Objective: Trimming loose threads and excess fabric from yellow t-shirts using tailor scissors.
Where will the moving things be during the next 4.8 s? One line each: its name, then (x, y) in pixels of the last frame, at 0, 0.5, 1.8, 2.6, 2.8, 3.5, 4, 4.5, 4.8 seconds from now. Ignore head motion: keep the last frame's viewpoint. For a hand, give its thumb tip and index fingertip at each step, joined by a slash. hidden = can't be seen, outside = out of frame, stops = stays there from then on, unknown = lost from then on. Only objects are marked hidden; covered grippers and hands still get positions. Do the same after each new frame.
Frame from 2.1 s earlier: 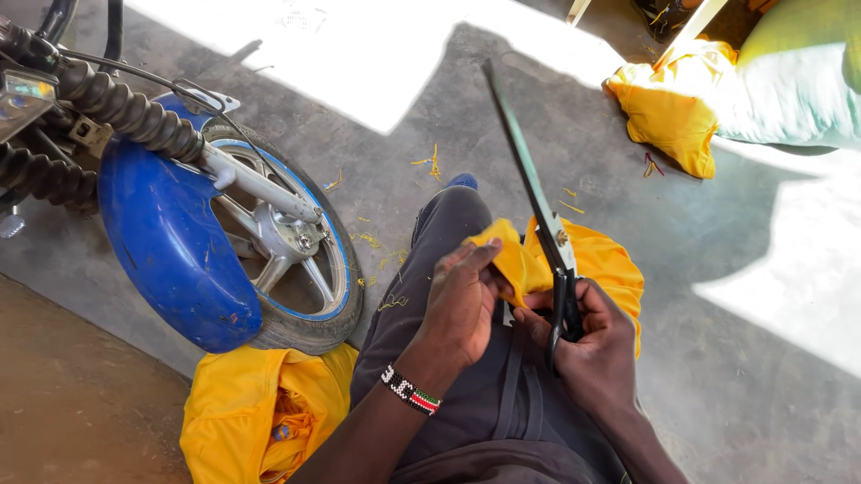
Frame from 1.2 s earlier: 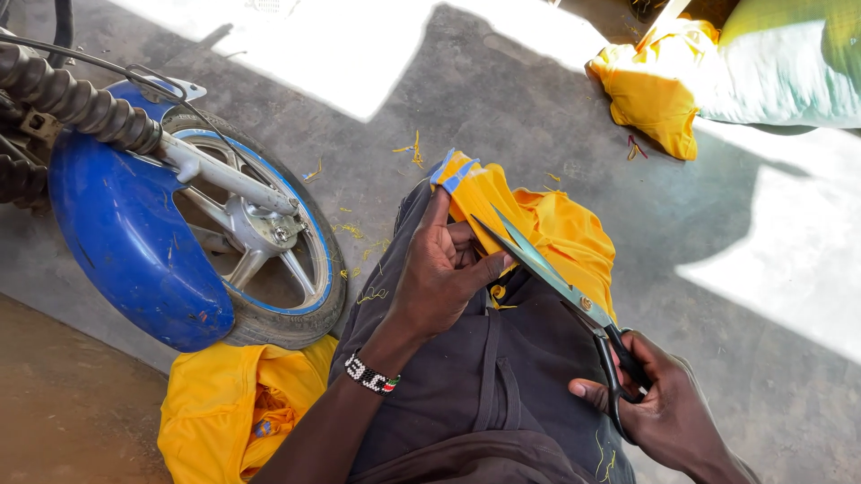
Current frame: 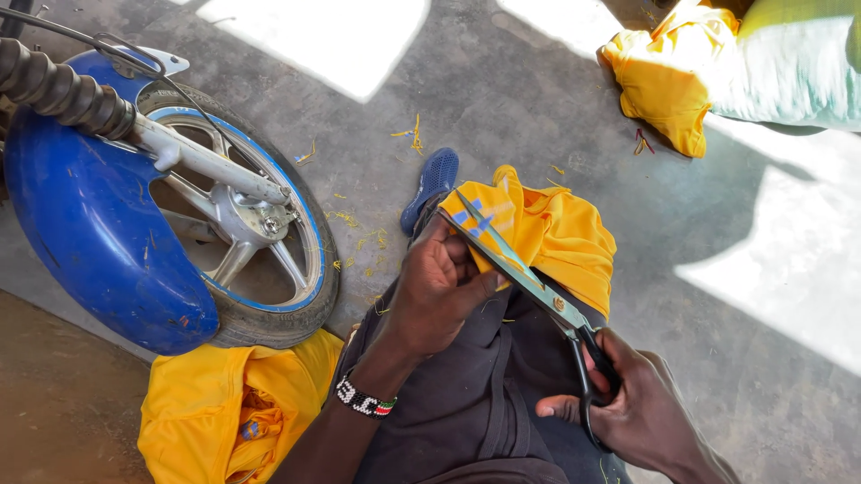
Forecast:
black-handled tailor scissors: (552, 302) (568, 312) (567, 315) (557, 332) (554, 332) (549, 311) (575, 324) (567, 319) (569, 317)
yellow t-shirt: (541, 235) (546, 234) (552, 238) (550, 251) (546, 252) (545, 246) (552, 240) stops
left hand: (500, 282)/(488, 220) (512, 290)/(497, 224) (509, 285)/(505, 247) (479, 310)/(462, 236) (492, 316)/(478, 248) (497, 300)/(495, 256) (521, 304)/(512, 253) (524, 308)/(516, 252) (526, 311)/(514, 261)
right hand: (537, 418)/(592, 386) (558, 426)/(615, 399) (557, 418)/(609, 400) (551, 443)/(613, 423) (547, 442)/(605, 422) (541, 417)/(595, 399) (561, 428)/(618, 405) (557, 427)/(612, 403) (562, 417)/(612, 409)

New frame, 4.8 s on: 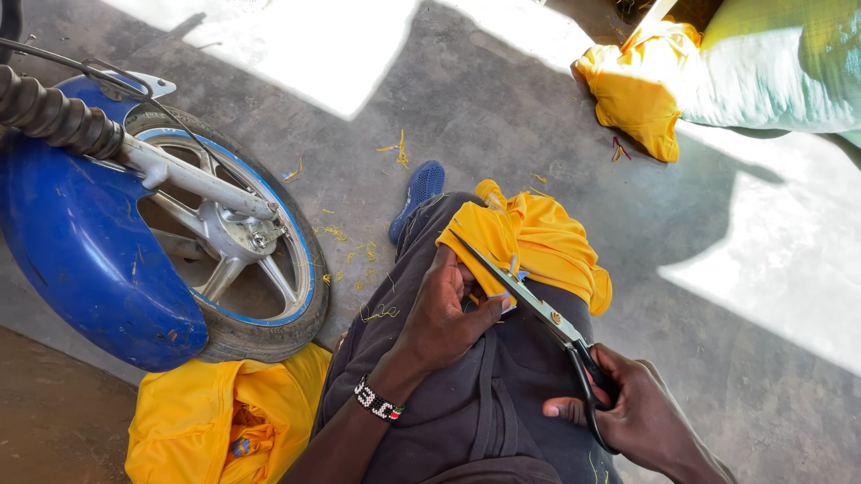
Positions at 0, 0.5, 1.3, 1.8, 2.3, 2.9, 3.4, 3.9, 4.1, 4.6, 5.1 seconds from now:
black-handled tailor scissors: (548, 315) (553, 308) (549, 313) (536, 304) (542, 266) (586, 262) (561, 271) (552, 240) (551, 238) (555, 236) (558, 236)
yellow t-shirt: (529, 242) (533, 242) (529, 238) (528, 246) (513, 239) (497, 237) (461, 322) (478, 329) (479, 328) (486, 327) (480, 322)
left hand: (503, 307)/(491, 260) (496, 287)/(493, 263) (493, 288)/(475, 258) (488, 289)/(470, 263) (451, 260)/(434, 231) (374, 175)/(379, 170) (327, 290)/(335, 268) (481, 302)/(497, 291) (477, 293)/(492, 287) (475, 297)/(487, 291) (463, 259)/(466, 244)
right hand: (544, 411)/(592, 401) (553, 403)/(603, 399) (542, 408)/(592, 396) (531, 399)/(583, 393) (552, 343)/(587, 335) (564, 344)/(584, 343) (558, 360)/(580, 360) (543, 301)/(564, 307) (543, 301)/(564, 307) stops

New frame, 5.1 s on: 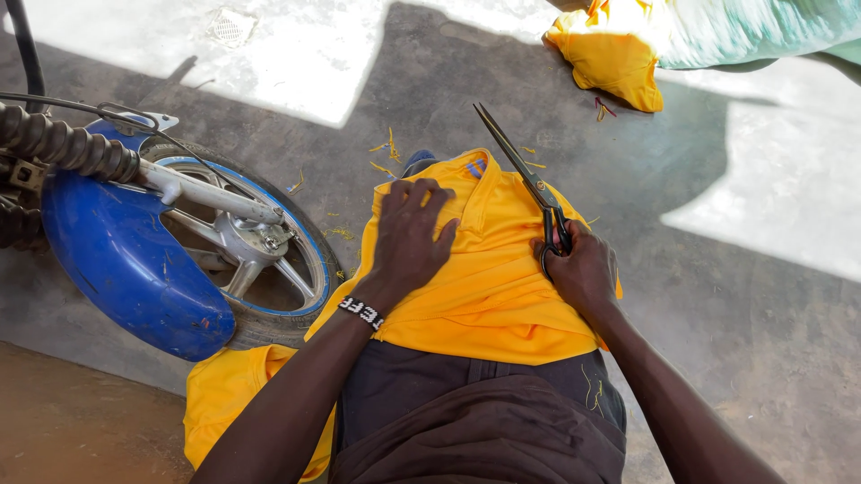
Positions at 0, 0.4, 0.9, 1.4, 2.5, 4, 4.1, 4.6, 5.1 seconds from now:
black-handled tailor scissors: (535, 186) (520, 185) (515, 186) (517, 188) (531, 221) (562, 223) (566, 224) (554, 227) (546, 226)
left hand: (450, 215)/(451, 203) (382, 196)/(383, 203) (456, 215)/(451, 210) (436, 200)/(446, 208) (434, 212)/(438, 206) (442, 201)/(449, 193) (443, 203)/(447, 200) (423, 196)/(425, 183) (424, 216)/(426, 209)
right hand: (539, 245)/(556, 248) (524, 247)/(541, 249) (531, 252)/(540, 246) (533, 250)/(543, 244) (591, 280)/(610, 246) (596, 286)/(643, 280) (600, 287)/(644, 281) (585, 286)/(627, 280) (580, 284)/(620, 279)

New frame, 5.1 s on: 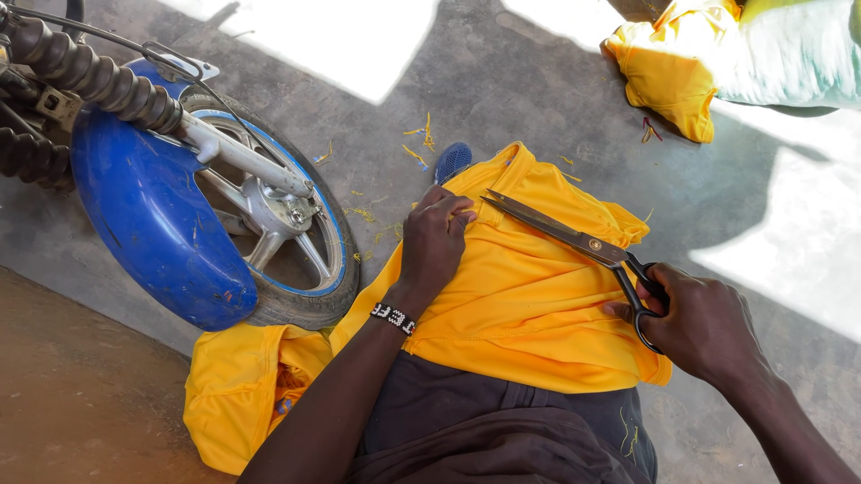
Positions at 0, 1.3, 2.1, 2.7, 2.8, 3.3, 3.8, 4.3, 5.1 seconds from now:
black-handled tailor scissors: (589, 245) (583, 224) (569, 205) (581, 194) (566, 172) (519, 107) (675, 163) (565, 220) (520, 189)
yellow t-shirt: (511, 282) (518, 280) (512, 281) (510, 279) (507, 278) (496, 277) (520, 232) (551, 251) (557, 240)
left hand: (466, 215)/(469, 208) (460, 195)/(462, 199) (418, 174)/(426, 174) (418, 187)/(404, 170) (425, 199)/(414, 194) (430, 212)/(427, 208) (453, 159)/(453, 165) (502, 232)/(528, 214) (434, 212)/(468, 192)
right hand: (616, 312)/(660, 313) (628, 292)/(669, 284) (617, 267)/(646, 257) (599, 261)/(628, 260) (576, 235)/(604, 233) (533, 186)/(546, 178) (610, 244)/(637, 247) (554, 297)/(573, 293) (503, 250)/(526, 257)

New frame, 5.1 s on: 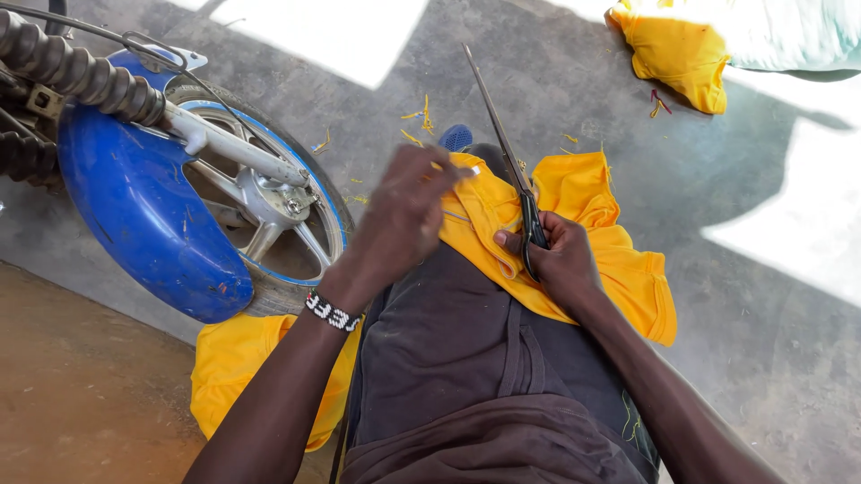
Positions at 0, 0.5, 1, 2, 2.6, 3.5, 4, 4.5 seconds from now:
black-handled tailor scissors: (518, 177) (516, 181) (513, 180) (513, 179) (529, 148) (559, 162) (642, 217) (637, 216)
yellow t-shirt: (558, 229) (550, 235) (546, 234) (546, 233) (546, 239) (538, 252) (561, 250) (554, 252)
left hand: (430, 203)/(464, 181) (471, 215)/(480, 226) (477, 235)/(469, 237) (472, 231)/(475, 231) (486, 209)/(489, 209) (500, 184)/(505, 189) stops
right hand: (502, 240)/(526, 246) (503, 245)/(526, 248) (502, 242)/(524, 244) (502, 243)/(522, 245) (489, 244)/(519, 233) (566, 248)/(592, 234) (684, 301)/(745, 289) (687, 300)/(754, 279)

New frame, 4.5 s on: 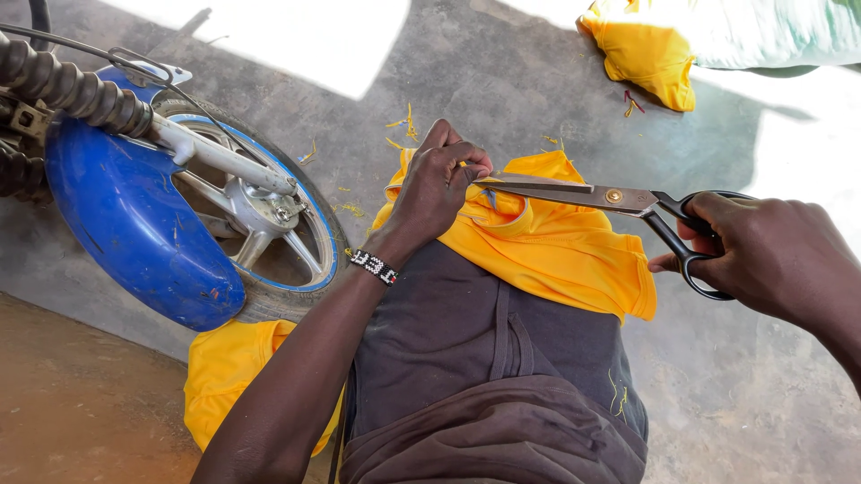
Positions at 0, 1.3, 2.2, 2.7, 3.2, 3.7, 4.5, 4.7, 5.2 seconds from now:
black-handled tailor scissors: (608, 198) (486, 147) (475, 175) stops
yellow t-shirt: (531, 235) (519, 222) stops
left hand: (479, 168)/(485, 172) (428, 180)/(419, 163) (448, 191)/(456, 200) (447, 211)/(450, 202) (445, 210)/(447, 204) (434, 200)/(436, 206) (358, 158)/(362, 157) (353, 150)/(355, 151) (432, 194)/(434, 172)
right hand: (659, 274)/(718, 250) (495, 225)/(505, 221) (461, 234)/(480, 242) stops

